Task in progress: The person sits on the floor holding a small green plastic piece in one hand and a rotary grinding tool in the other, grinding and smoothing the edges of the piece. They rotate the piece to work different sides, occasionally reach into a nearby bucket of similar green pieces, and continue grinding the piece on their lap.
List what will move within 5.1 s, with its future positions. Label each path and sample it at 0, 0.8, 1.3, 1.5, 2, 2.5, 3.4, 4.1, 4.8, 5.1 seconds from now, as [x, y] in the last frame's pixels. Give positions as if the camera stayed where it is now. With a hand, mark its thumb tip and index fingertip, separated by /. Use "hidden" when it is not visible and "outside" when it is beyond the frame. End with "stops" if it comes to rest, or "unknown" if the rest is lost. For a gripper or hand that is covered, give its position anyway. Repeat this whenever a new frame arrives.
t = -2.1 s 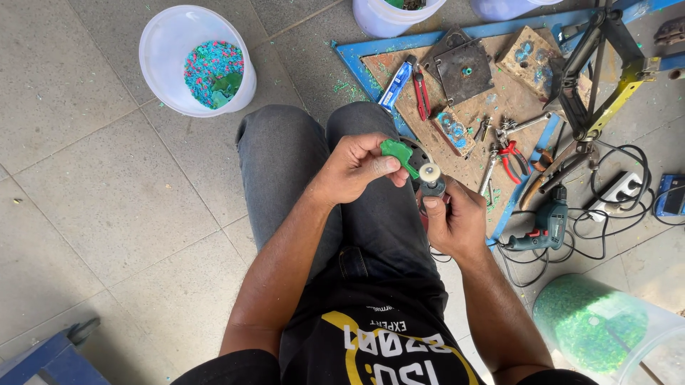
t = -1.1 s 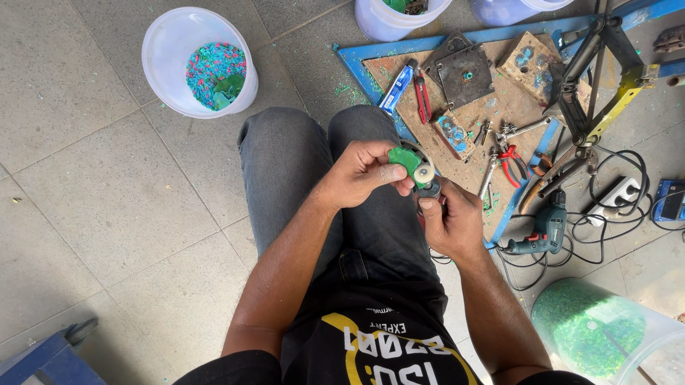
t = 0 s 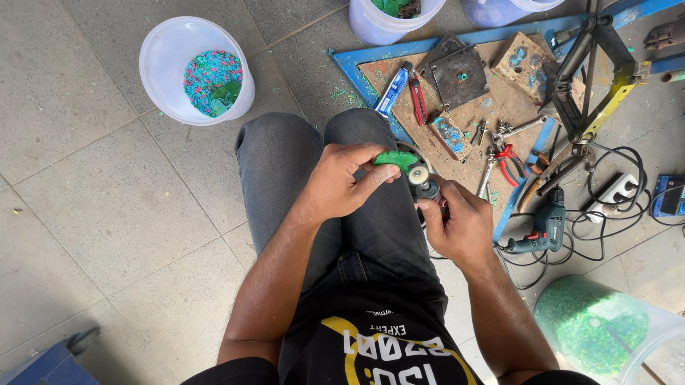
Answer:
green plastic piece: [396, 159] [396, 166] [394, 162] [395, 165] [398, 168] [396, 165] [381, 159] [384, 170] stops
rotary grinding tool: [426, 189] [430, 191] [429, 190] [428, 192] [428, 189] [420, 189] [440, 195] [415, 200] [412, 210] [411, 214]
left hand: [396, 169]/[394, 165] [397, 178]/[393, 166] [396, 170]/[396, 161] [398, 172]/[400, 161] [396, 176]/[400, 162] [393, 174]/[396, 163] [373, 163]/[381, 143] [375, 168]/[389, 150] [377, 167]/[395, 154] [380, 169]/[399, 157]
right hand: [419, 197]/[430, 181] [419, 200]/[432, 178] [423, 198]/[434, 182] [419, 201]/[429, 181] [414, 197]/[427, 178] [409, 197]/[424, 175] [429, 204]/[438, 188] [406, 214]/[414, 191] [403, 226]/[412, 202] [402, 230]/[410, 204]

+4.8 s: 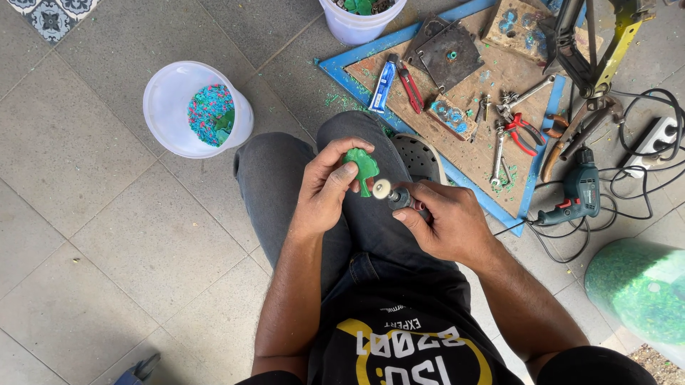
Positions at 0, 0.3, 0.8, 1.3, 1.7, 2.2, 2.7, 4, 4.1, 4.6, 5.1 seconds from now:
rotary grinding tool: [400, 199] [400, 203] [397, 208] [395, 205] [401, 207] [400, 195] [402, 193] [408, 183] stops
left hand: [352, 165]/[367, 148] [356, 166]/[372, 150] [357, 169]/[375, 156] [360, 171]/[379, 159] [357, 166]/[374, 152] [361, 168]/[371, 146] [363, 168]/[373, 146] [358, 171]/[347, 168] [364, 173]/[353, 170] [366, 177]/[355, 174] [357, 176]/[353, 168]
right hand: [393, 216]/[400, 191] [393, 220]/[398, 192] [390, 224]/[391, 196] [388, 223]/[389, 193] [393, 222]/[396, 195] [391, 211]/[398, 184] [392, 212]/[399, 183] [397, 195]/[408, 171] stops

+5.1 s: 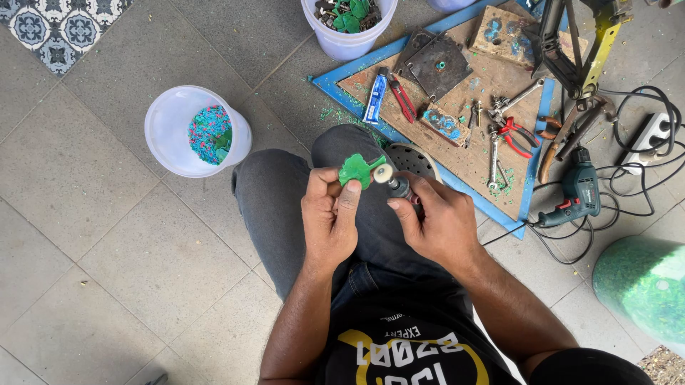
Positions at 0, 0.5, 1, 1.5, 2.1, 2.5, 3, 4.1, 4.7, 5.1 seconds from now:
green plastic piece: [358, 170] [355, 174] [359, 173] [364, 174] [368, 173] [365, 167] [373, 172] [361, 179] [360, 178] [353, 178]
left hand: [352, 184]/[349, 177] [348, 176]/[343, 177] [357, 181]/[349, 177] [360, 183]/[353, 173] [365, 182]/[359, 171] [361, 179]/[349, 159] [363, 185]/[359, 164] [367, 190]/[360, 172] [368, 189]/[360, 173] [359, 190]/[354, 169]

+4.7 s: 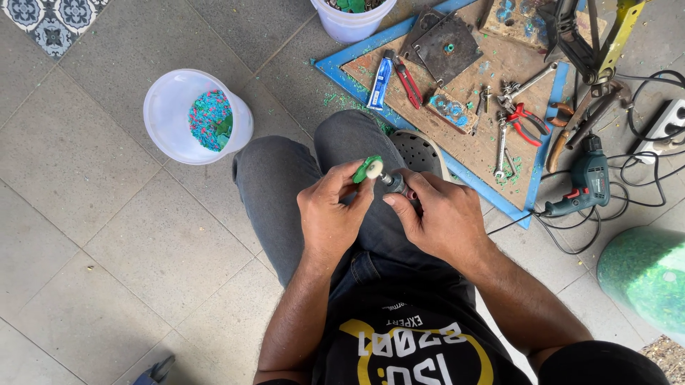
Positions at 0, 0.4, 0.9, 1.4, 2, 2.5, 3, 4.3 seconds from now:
green plastic piece: [365, 169] [358, 168] [362, 171] [359, 174] [367, 177] [370, 187] [370, 197] [360, 179]
rotary grinding tool: [395, 184] [403, 182] [399, 187] [396, 185] [405, 196] [404, 201] [408, 201] [393, 195]
left hand: [372, 180]/[365, 163] [364, 181]/[358, 159] [368, 184]/[364, 165] [368, 185]/[361, 164] [362, 179]/[358, 157] [360, 183]/[360, 161] [364, 192]/[367, 169] [358, 189]/[360, 163]
right hand: [387, 199]/[401, 173] [394, 198]/[408, 173] [391, 201]/[404, 176] [388, 202]/[401, 176] [396, 210]/[403, 179] [392, 217]/[399, 182] [393, 214]/[401, 178] [383, 211]/[392, 180]

